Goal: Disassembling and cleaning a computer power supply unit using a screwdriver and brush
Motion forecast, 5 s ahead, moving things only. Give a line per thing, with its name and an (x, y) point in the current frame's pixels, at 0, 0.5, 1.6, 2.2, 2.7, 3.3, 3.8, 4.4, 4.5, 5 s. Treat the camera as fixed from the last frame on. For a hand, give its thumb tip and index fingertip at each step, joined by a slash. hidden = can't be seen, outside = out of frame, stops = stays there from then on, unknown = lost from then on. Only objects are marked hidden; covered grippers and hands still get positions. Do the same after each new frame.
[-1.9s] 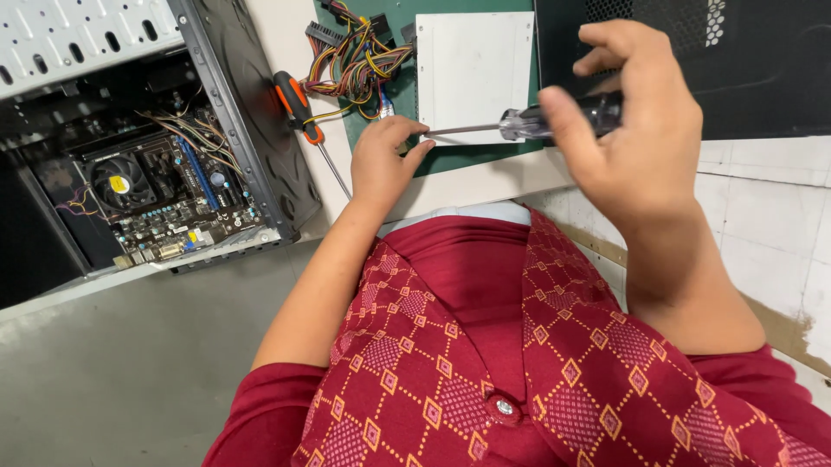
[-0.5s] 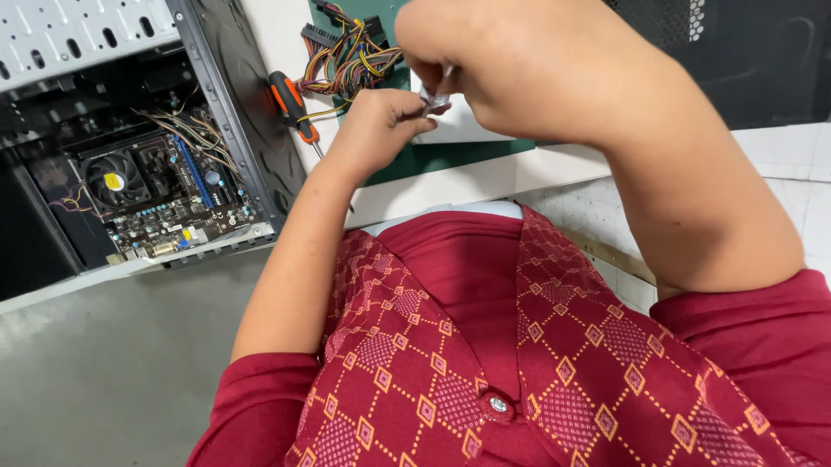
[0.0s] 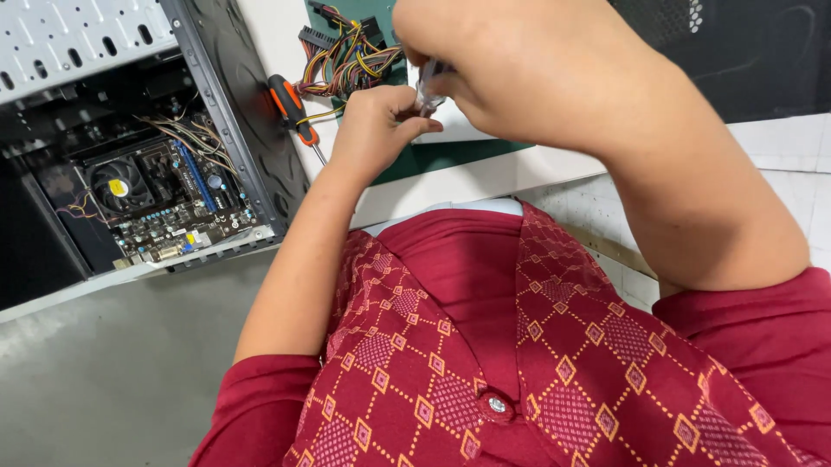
long screwdriver with clear and black handle: (428, 91) (437, 78) (495, 118) (488, 126) (497, 107) (562, 83) (582, 69) outside (495, 36) (502, 40)
grey power supply unit with colored cables: (454, 125) (451, 116) (461, 75) (468, 78) (479, 80) (479, 80) (479, 80) (479, 80) (473, 85) (479, 80)
left hand: (438, 128)/(407, 129) (432, 126)/(413, 96) (423, 141)/(408, 121) (422, 138)/(414, 122) (408, 125)/(404, 124) (410, 129)/(401, 127) (399, 130)/(393, 127) (432, 145)/(408, 139) (442, 137)/(408, 132) (437, 125)/(405, 110)
right hand: (438, 80)/(441, 62) (436, 71)/(435, 24) (509, 122)/(519, 114) (544, 131)/(539, 163) (580, 105)/(566, 132) (641, 95)/(620, 112) (643, 79)/(646, 100) (574, 61)/(620, 58) (528, 82)/(570, 77) (513, 95)/(549, 90)

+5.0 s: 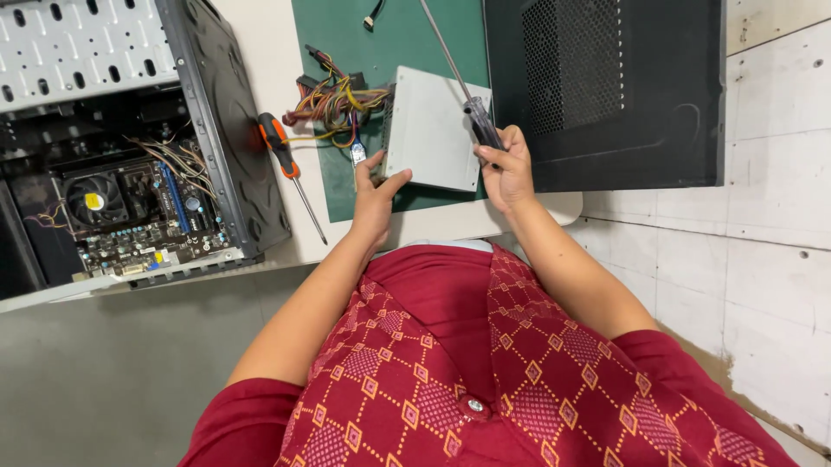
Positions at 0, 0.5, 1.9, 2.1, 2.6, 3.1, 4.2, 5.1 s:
long screwdriver with clear and black handle: (469, 101) (475, 197) (407, 159) (431, 151) (510, 13) (349, 26) (602, 83) (480, 113)
grey power supply unit with colored cables: (435, 130) (444, 110) (434, 105) (417, 98) (391, 93) (396, 114) (445, 140) (422, 162)
left hand: (408, 167)/(381, 152) (421, 177)/(401, 131) (429, 188)/(412, 148) (414, 171)/(399, 131) (407, 186)/(392, 150) (388, 196)/(373, 179) (451, 183)/(440, 101) (401, 189)/(376, 138)
right hand: (477, 148)/(508, 147) (495, 239)/(487, 207) (416, 179)/(432, 174) (434, 184)/(448, 179) (479, 21)/(484, 29) (375, 44)/(380, 41) (634, 111)/(667, 99) (523, 96)/(543, 94)

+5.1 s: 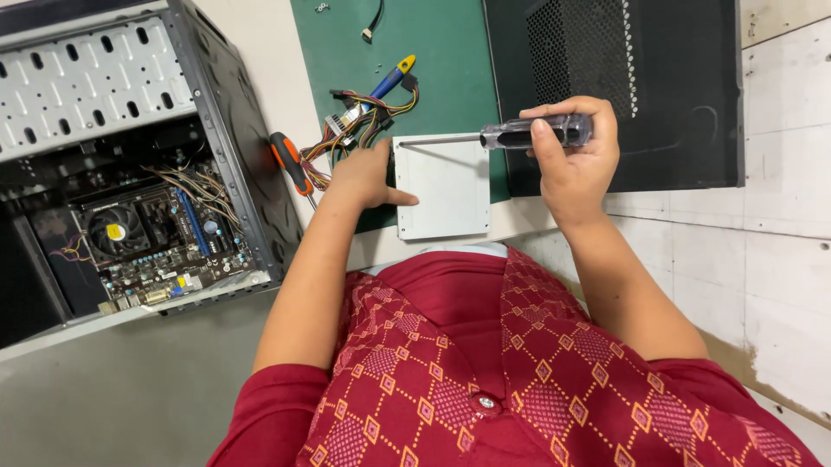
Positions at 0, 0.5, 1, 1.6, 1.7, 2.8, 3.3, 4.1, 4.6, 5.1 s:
long screwdriver with clear and black handle: (496, 135) (501, 145) (494, 141) (474, 128) (469, 126) (511, 162) (528, 167) (538, 156) (542, 153) (551, 173)
grey power supply unit with colored cables: (441, 187) (445, 190) (445, 190) (435, 186) (435, 186) (458, 197) (468, 195) (437, 192) (439, 176) (436, 174)
left hand: (414, 205)/(385, 155) (368, 176)/(369, 160) (380, 172)/(367, 149) (403, 163)/(397, 136) (404, 162)/(397, 136) (437, 192)/(396, 168) (428, 186)/(403, 153) (411, 165)/(370, 138) (394, 144)/(389, 127) (385, 145)/(374, 140)
right hand: (539, 119)/(559, 114) (541, 129)/(560, 125) (534, 128)/(551, 120) (497, 112)/(522, 101) (488, 113)/(517, 97) (561, 147)/(575, 142) (584, 154)/(597, 149) (613, 143)/(623, 140) (616, 146)/(628, 142) (622, 172)/(634, 168)

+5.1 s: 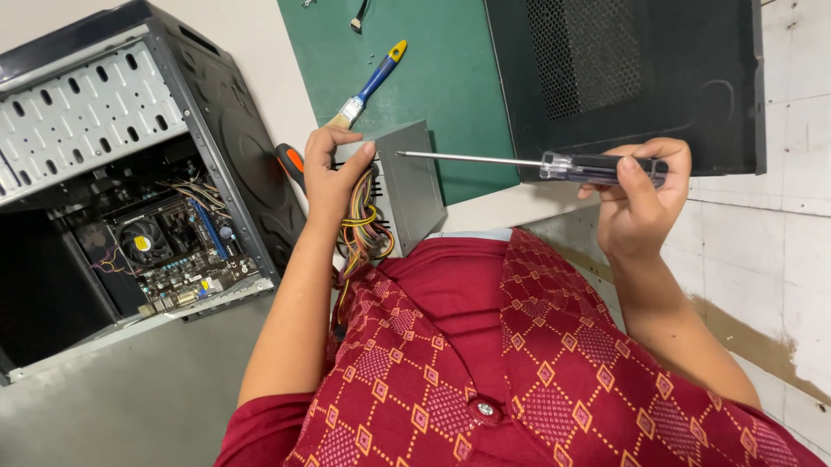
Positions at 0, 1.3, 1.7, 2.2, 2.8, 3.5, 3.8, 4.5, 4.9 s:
long screwdriver with clear and black handle: (545, 165) (520, 146) (518, 144) (518, 146) (519, 147) (517, 131) (503, 117) (494, 107) (496, 110)
right hand: (623, 162)/(638, 155) (595, 142)/(604, 126) (594, 140)/(604, 123) (594, 144)/(602, 127) (595, 145)/(601, 129) (582, 135)/(604, 105) (562, 92)/(590, 54) (549, 76)/(597, 33) (547, 85)/(598, 50)

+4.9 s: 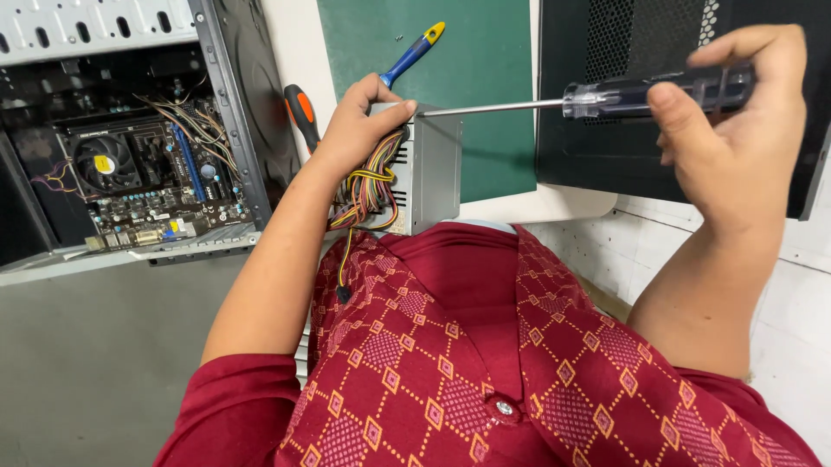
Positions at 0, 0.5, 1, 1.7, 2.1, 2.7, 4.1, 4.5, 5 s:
long screwdriver with clear and black handle: (582, 100) (581, 105) (577, 99) (581, 94) (583, 94) (583, 94) (603, 109) (606, 102) (611, 94)
left hand: (412, 103)/(391, 112) (411, 103)/(392, 112) (410, 105)/(389, 113) (410, 104)/(390, 113) (410, 103)/(390, 112) (411, 103)/(390, 112) (425, 107)/(411, 113) stops
right hand: (652, 85)/(715, 60) (632, 101)/(718, 45) (638, 95)/(742, 48) (641, 83)/(723, 44) (636, 89)/(711, 43) (638, 107)/(733, 51) (663, 127)/(748, 59) (672, 98)/(741, 54) (668, 88)/(746, 42)

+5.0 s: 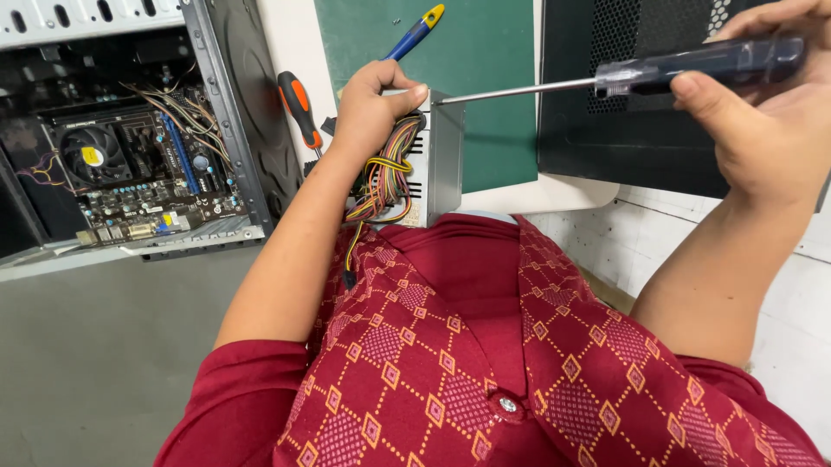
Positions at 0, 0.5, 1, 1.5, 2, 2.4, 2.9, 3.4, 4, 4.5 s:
long screwdriver with clear and black handle: (618, 79) (616, 81) (617, 81) (616, 82) (616, 74) (616, 70) (614, 80) (614, 78) (650, 84) (460, 99)
right hand: (678, 72)/(762, 23) (673, 76)/(754, 26) (695, 86)/(768, 27) (692, 88)/(762, 23) (700, 74)/(744, 15) (696, 64)/(737, 30) (667, 86)/(739, 38) (682, 86)/(743, 33) (724, 35)/(715, 48) (436, 105)/(438, 106)

